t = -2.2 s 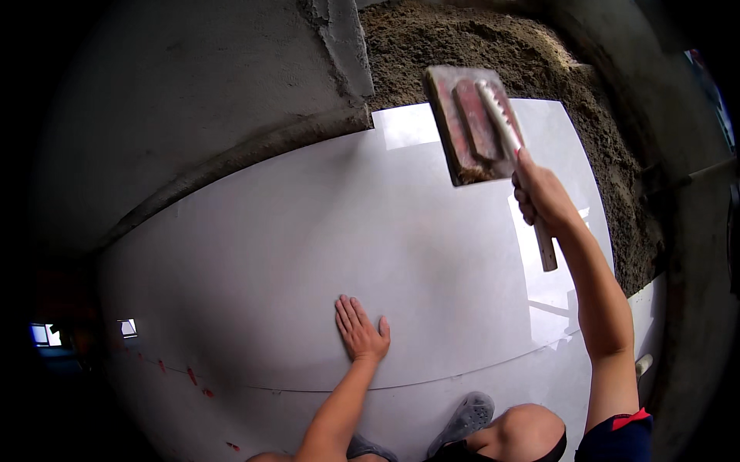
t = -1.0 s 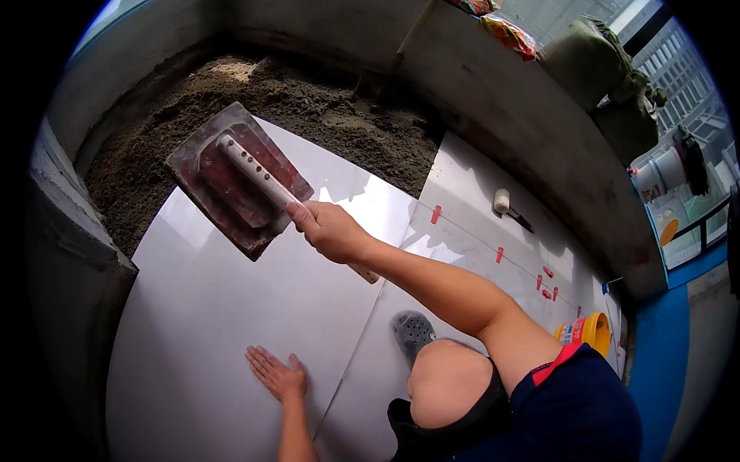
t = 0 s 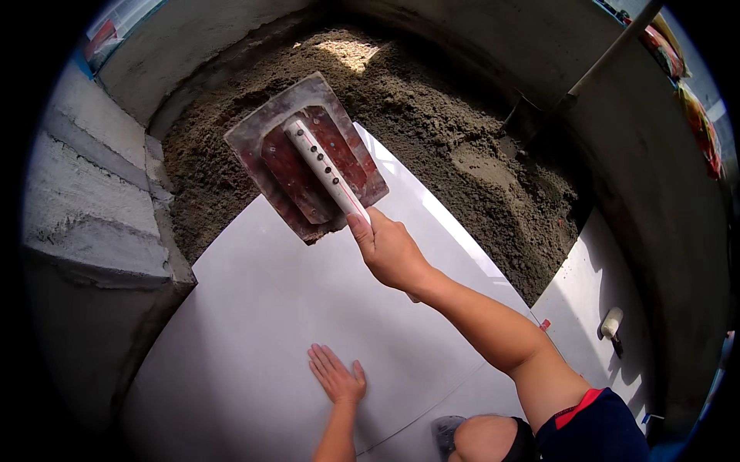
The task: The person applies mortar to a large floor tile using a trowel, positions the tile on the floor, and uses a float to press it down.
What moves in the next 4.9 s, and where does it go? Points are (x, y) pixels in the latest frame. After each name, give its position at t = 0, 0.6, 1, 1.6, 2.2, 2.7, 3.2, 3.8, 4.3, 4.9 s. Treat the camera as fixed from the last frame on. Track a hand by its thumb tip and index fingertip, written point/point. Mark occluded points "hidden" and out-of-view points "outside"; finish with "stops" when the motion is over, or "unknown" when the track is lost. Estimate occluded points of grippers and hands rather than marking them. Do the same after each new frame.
red rubber tile float with white handle: (310, 159) (331, 173) (298, 140) (372, 222) (438, 316) (433, 334) (423, 341) (436, 322) (421, 328) (425, 326)
left hand: (355, 364)/(322, 348) (359, 366)/(328, 348) (354, 367)/(324, 348) (352, 364)/(321, 347) (355, 375)/(328, 362) unknown
right hand: (355, 222)/(365, 239) (351, 203)/(365, 222) (338, 186)/(355, 212) (411, 274)/(416, 285) (463, 337)/(466, 354) (457, 355)/(465, 368) (448, 364)/(458, 376) (468, 347)/(471, 368) (456, 352)/(459, 363) (512, 321)/(511, 334)

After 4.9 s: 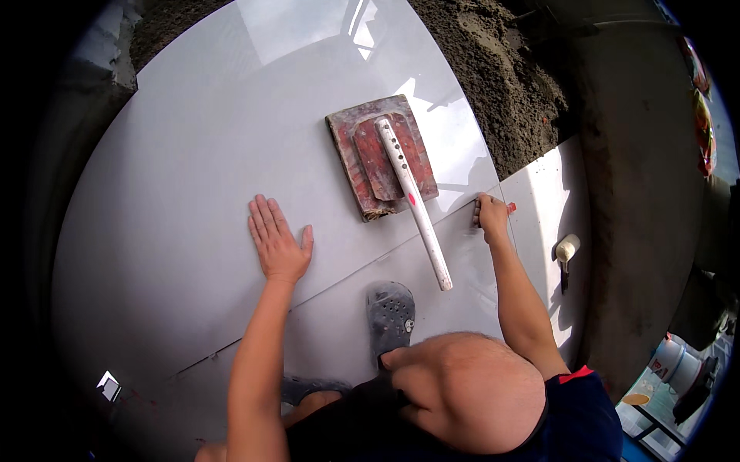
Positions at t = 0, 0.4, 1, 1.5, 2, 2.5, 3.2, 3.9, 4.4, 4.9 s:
red rubber tile float with white handle: (385, 158) (383, 97) outside (242, 34) (191, 80) (227, 113) (259, 150) (267, 211) (257, 212) (254, 218)
left hand: (303, 229)/(268, 201) (266, 228)/(224, 214) (271, 235)/(226, 218) (276, 233)/(234, 219) (276, 232)/(233, 220) (267, 236)/(229, 213) (206, 299)/(170, 299) (230, 307)/(197, 296) (304, 303)/(303, 303) (181, 318)/(161, 323)
right hand: (477, 192)/(472, 207) (431, 117)/(432, 153) outside/(349, 13) (258, 15)/(282, 38) (197, 61)/(224, 79) (239, 121)/(271, 137) (290, 200)/(322, 215) (280, 230)/(320, 231) (279, 225)/(310, 244) (271, 242)/(303, 251)

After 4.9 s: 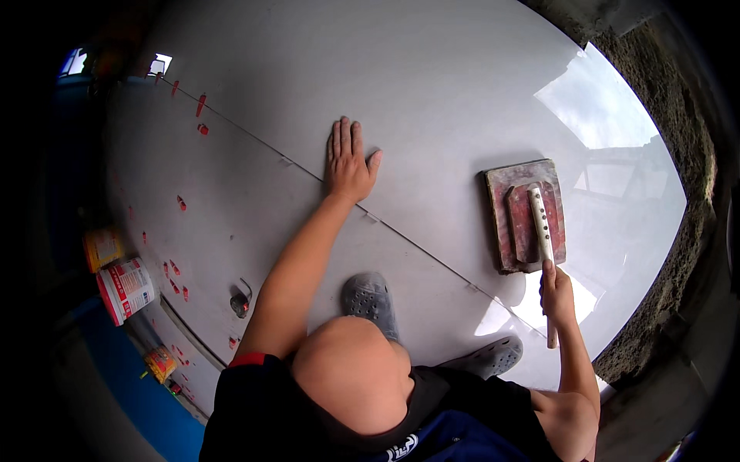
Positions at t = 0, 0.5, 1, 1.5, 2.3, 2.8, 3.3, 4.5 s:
red rubber tile float with white handle: (527, 217) (485, 194) (477, 156) (601, 97) (392, 115) (434, 11) (398, 5) outside
left hand: (373, 157)/(351, 130) (371, 155)/(343, 127) (365, 162)/(335, 137) (360, 166)/(330, 141) (359, 173)/(326, 151) (287, 127)/(256, 141) (281, 127)/(252, 145) (277, 130)/(250, 147)
right hand: (550, 262)/(546, 286) (521, 228)/(527, 253) (507, 191)/(516, 218) (634, 192)/(610, 224) (422, 133)/(449, 166) (481, 34)/(485, 78) (424, 15)/(428, 40) outside/(393, 3)

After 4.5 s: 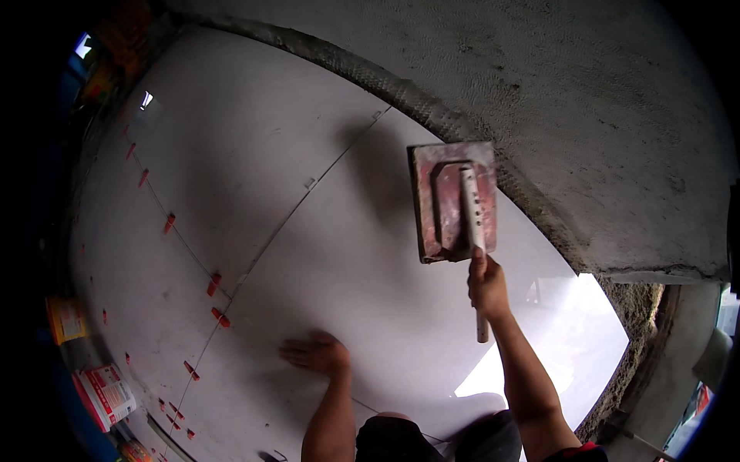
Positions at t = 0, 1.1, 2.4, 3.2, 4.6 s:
red rubber tile float with white handle: (456, 203) (354, 241) (313, 278) (417, 229) (522, 320)
left hand: (315, 332)/(286, 343) (326, 332)/(296, 340) (328, 326)/(298, 332) (317, 332)/(287, 339) (364, 347)/(334, 349)
right hand: (471, 244)/(471, 268) (394, 253)/(406, 277) (338, 291)/(358, 302) (443, 289)/(438, 313) (533, 338)/(520, 350)

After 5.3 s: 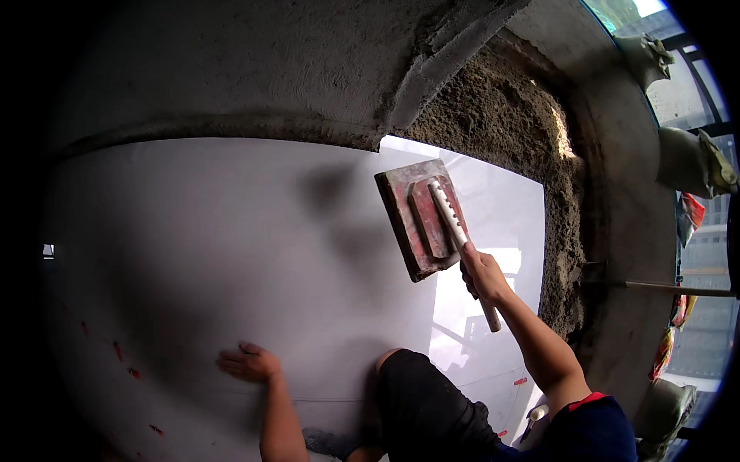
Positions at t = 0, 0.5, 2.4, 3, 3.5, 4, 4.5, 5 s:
red rubber tile float with white handle: (425, 219) (504, 217) (334, 315) (285, 330) (273, 312) (243, 315) (214, 352) (240, 331)
left hand: (238, 346)/(216, 356) (235, 343)/(215, 353) (267, 380)/(223, 360) (275, 380)/(230, 364) (236, 359)/(195, 348) (179, 331)/(157, 334) (174, 338)/(156, 337) (177, 338)/(158, 340)
right hand: (470, 246)/(468, 277) (528, 253)/(513, 280) (381, 329)/(395, 318) (318, 334)/(341, 324) (299, 318)/(327, 311) (288, 343)/(326, 358) (248, 374)/(281, 390) (267, 347)/(293, 356)

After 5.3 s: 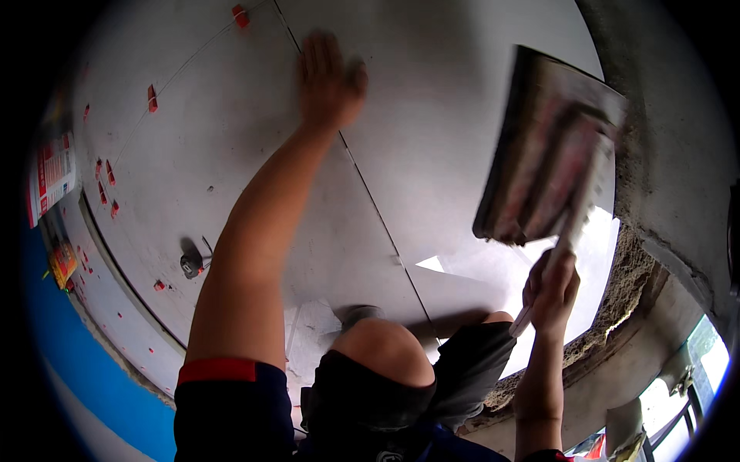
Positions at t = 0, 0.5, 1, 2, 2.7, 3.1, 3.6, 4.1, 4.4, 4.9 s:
red rubber tile float with white handle: (550, 156) (535, 161) (531, 38) outside outside (533, 41) (550, 21) (578, 20) (566, 46) (565, 98)
left hand: (361, 66)/(329, 35) (360, 70)/(322, 41) (349, 69)/(315, 44) (361, 69)/(324, 43) (347, 80)/(314, 53) (351, 76)/(318, 49) (346, 74)/(313, 46) (348, 73)/(309, 49) (361, 73)/(326, 46) (349, 71)/(315, 46)
right hand: (567, 254)/(530, 270) (554, 262)/(520, 282) (559, 140)/(528, 175) (489, 15)/(486, 57) (474, 13)/(473, 57) (565, 67)/(549, 95) (579, 41)/(570, 71) (607, 48)/(597, 74) (576, 63)/(566, 88) (583, 139)/(560, 163)

